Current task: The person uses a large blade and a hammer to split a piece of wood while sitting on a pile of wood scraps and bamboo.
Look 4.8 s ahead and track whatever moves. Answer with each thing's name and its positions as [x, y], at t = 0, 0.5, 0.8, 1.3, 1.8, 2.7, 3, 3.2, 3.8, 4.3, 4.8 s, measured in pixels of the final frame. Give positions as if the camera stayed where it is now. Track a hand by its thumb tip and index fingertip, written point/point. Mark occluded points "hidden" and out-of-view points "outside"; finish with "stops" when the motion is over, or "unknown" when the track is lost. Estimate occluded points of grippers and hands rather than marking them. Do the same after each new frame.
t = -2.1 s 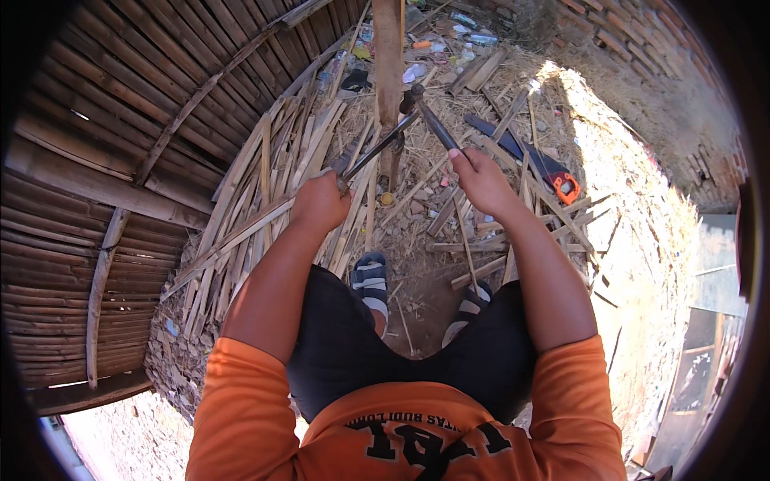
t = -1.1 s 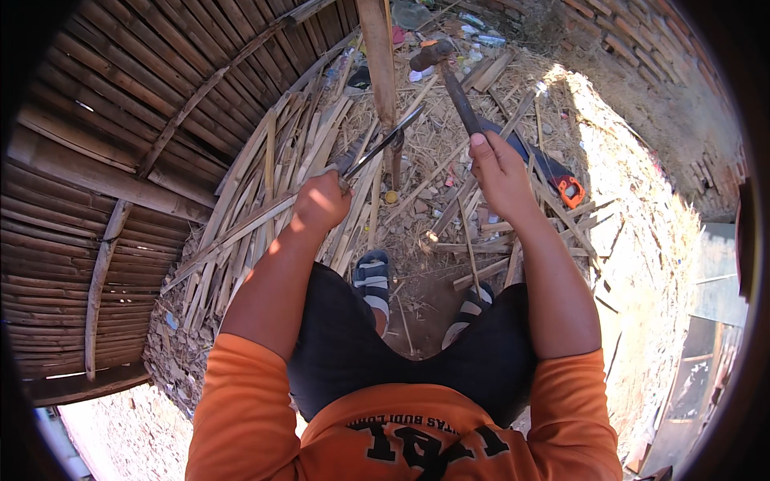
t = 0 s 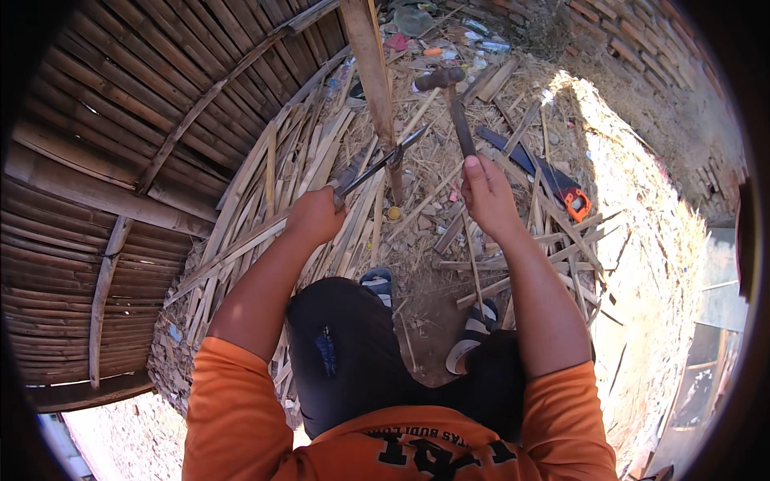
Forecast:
hammer: [460, 119] [441, 164] [455, 109] [442, 134] [435, 165] [431, 160] [432, 157] [445, 115] [443, 129] [449, 136] [438, 166]
long bamboo strip: [369, 66] [344, 55] [349, 66] [352, 65] [338, 57] [360, 65] [345, 64] [350, 66] [358, 69] [371, 70] [376, 67]
right hand: [466, 159]/[463, 180] [451, 184]/[458, 202] [462, 149]/[457, 172] [448, 169]/[451, 190] [447, 185]/[450, 203] [439, 184]/[445, 204] [443, 180]/[446, 200] [456, 151]/[449, 173] [450, 164]/[446, 185] [453, 168]/[449, 187] [451, 187]/[448, 204]

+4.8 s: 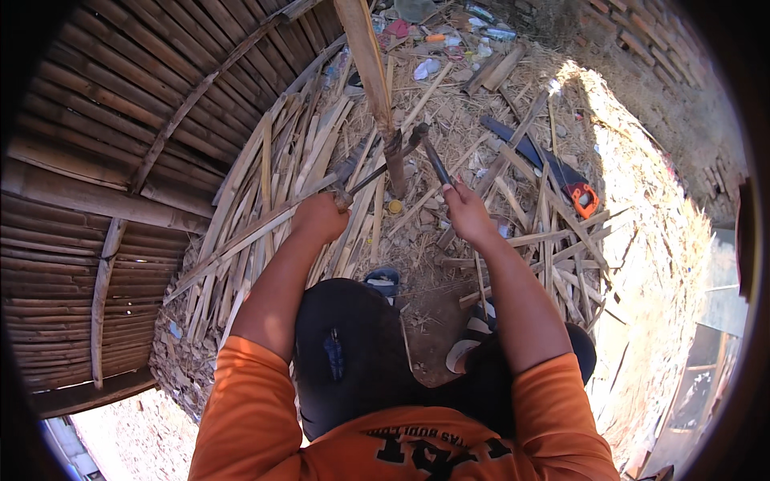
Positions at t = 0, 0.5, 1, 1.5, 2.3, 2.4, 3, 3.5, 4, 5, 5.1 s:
hammer: [436, 161] [429, 166] [431, 167] [435, 164] [431, 169] [431, 165] [444, 138] [448, 132] [446, 148] [424, 172] [426, 158]
long bamboo strip: [367, 58] [360, 60] [358, 64] [338, 60] [384, 62] [388, 66] [364, 62] [346, 58] [344, 53] [368, 60] [380, 61]
right hand: [450, 184]/[446, 201] [439, 181]/[443, 200] [439, 189]/[441, 206] [443, 186]/[442, 204] [445, 183]/[446, 200] [440, 185]/[445, 205] [447, 170]/[445, 189] [450, 165]/[445, 180] [448, 176]/[447, 192] [435, 188]/[440, 202] [434, 182]/[437, 198]

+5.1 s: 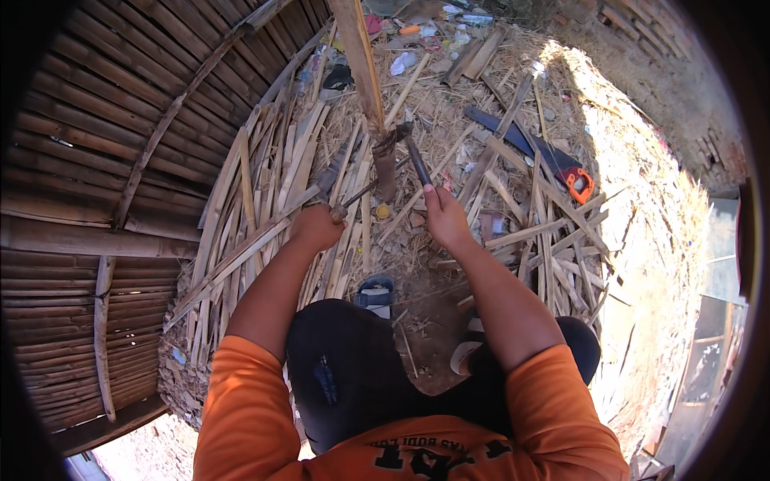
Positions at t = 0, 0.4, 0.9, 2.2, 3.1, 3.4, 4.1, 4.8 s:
hammer: [416, 159] [424, 164] [436, 141] [438, 129] [443, 131] [429, 154] [417, 164] [425, 156]
long bamboo strip: [360, 58] [358, 60] [341, 56] [332, 50] [332, 53] [326, 53] [296, 49] [287, 52]
short wide bamboo piece: [385, 167] [385, 165] [381, 156] [378, 152] [378, 153] [379, 152] [372, 154] [370, 155]
right hand: [427, 185]/[432, 201] [433, 187]/[436, 205] [441, 173]/[439, 190] [440, 164]/[436, 181] [443, 163]/[437, 179] [436, 178]/[436, 197] stops

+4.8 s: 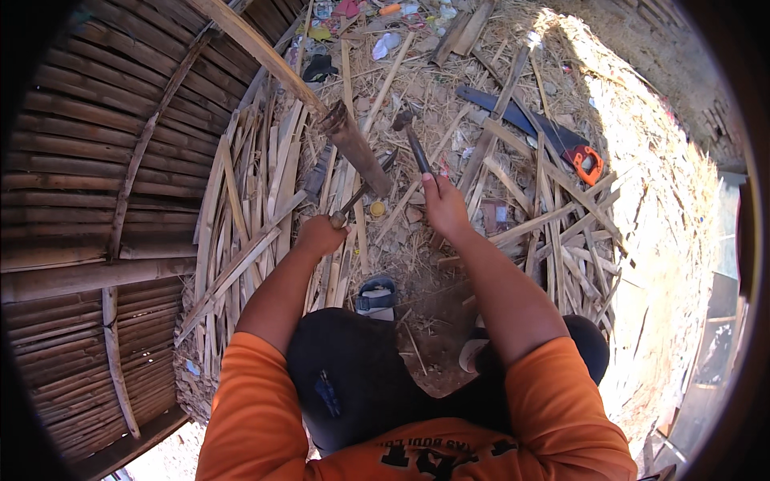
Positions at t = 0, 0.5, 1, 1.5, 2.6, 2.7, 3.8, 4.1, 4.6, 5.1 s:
machete with wooden handle: [360, 192] [377, 199] [366, 193] [368, 195] [372, 198] [373, 196] [262, 175] [228, 132] [321, 135] [270, 153]
hammer: [416, 148] [419, 138] [478, 181] [417, 208] [281, 224] [274, 219] [598, 272] [584, 293] [563, 322] [491, 308]
long bamboo strip: [259, 51] [209, 212] [276, 276] [283, 280] [286, 281] [271, 275] [506, 201] stops
short wide bamboo piece: [357, 150] [415, 246] stops
left hand: [348, 231]/[331, 230] [359, 239]/[337, 245] [350, 230]/[328, 245] [345, 231]/[320, 251] [337, 240]/[325, 243] [338, 240]/[326, 244] [254, 231]/[254, 253] [243, 212]/[257, 238] [316, 218]/[325, 244] [284, 220]/[297, 246]
right hand: [425, 177]/[429, 194] [425, 167]/[425, 188] [457, 200]/[466, 211] [410, 244]/[424, 235] [321, 250]/[321, 238] [318, 245]/[318, 233] [571, 284]/[582, 282] [539, 339]/[545, 339] [541, 338]/[544, 339] [503, 302]/[508, 296]

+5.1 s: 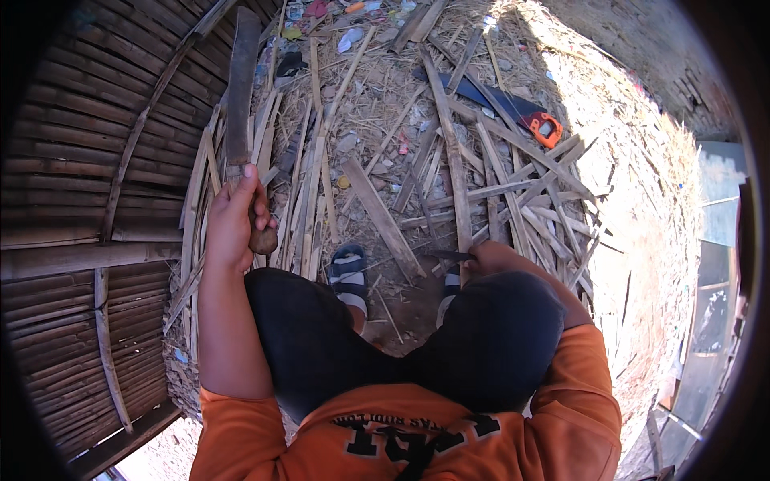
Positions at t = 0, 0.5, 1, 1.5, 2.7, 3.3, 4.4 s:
machete with wooden handle: [238, 114] [218, 127] [209, 125] [208, 122] [181, 136] [197, 121] [533, 101]
hammer: [448, 255] [449, 212] stops
short wide bamboo piece: [383, 220] [383, 220] [383, 220] [383, 220] [377, 206] [423, 154] [507, 181]
left hand: [248, 164]/[259, 190] [227, 175]/[241, 198] [228, 173]/[242, 195] [225, 165]/[240, 187] [192, 169]/[217, 190] [216, 155]/[235, 178] [302, 314]/[283, 274]
right hand: [469, 261]/[475, 257] [521, 296]/[523, 296] [532, 306]/[533, 305] [419, 202]/[434, 204] [397, 251]/[399, 247] [462, 198]/[462, 186] [549, 230]/[559, 213]

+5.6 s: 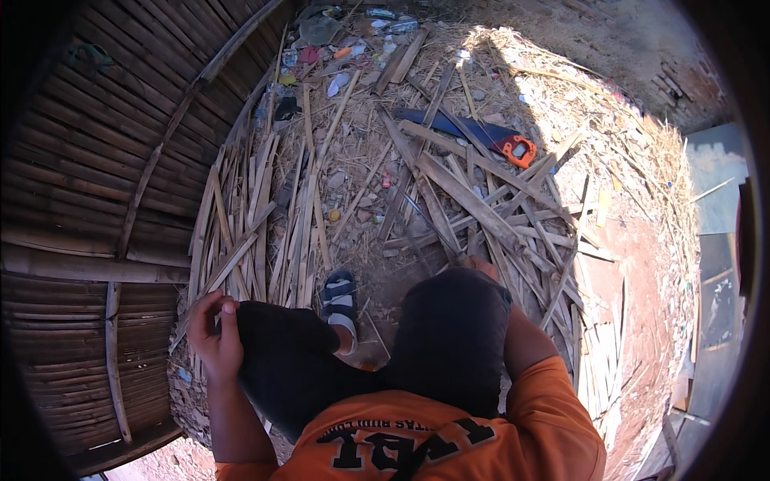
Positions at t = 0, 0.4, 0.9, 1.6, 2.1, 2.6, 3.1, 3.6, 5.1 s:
machete with wooden handle: [427, 220] [528, 135] [446, 107] [325, 145] [302, 178] [302, 183] [293, 204] [311, 196] [302, 208]
long bamboo strip: [425, 189] [418, 121] [307, 143] [220, 210] [230, 199] [219, 207] [218, 208] [223, 206] [237, 203]
left hand: [226, 303]/[218, 291] [227, 161]/[236, 158] [99, 122]/[130, 88] [138, 206]/[139, 199] [125, 215]/[155, 199] [96, 234]/[126, 220] [103, 222]/[132, 227] [111, 222]/[139, 227] [116, 216]/[144, 222]
right hand: [457, 273]/[465, 263] [520, 248]/[534, 233] [490, 219]/[482, 187] [350, 229]/[366, 213] [337, 230]/[343, 229] [339, 236]/[353, 218] [323, 247]/[340, 229] [334, 246]/[349, 234] [330, 251]/[345, 233]

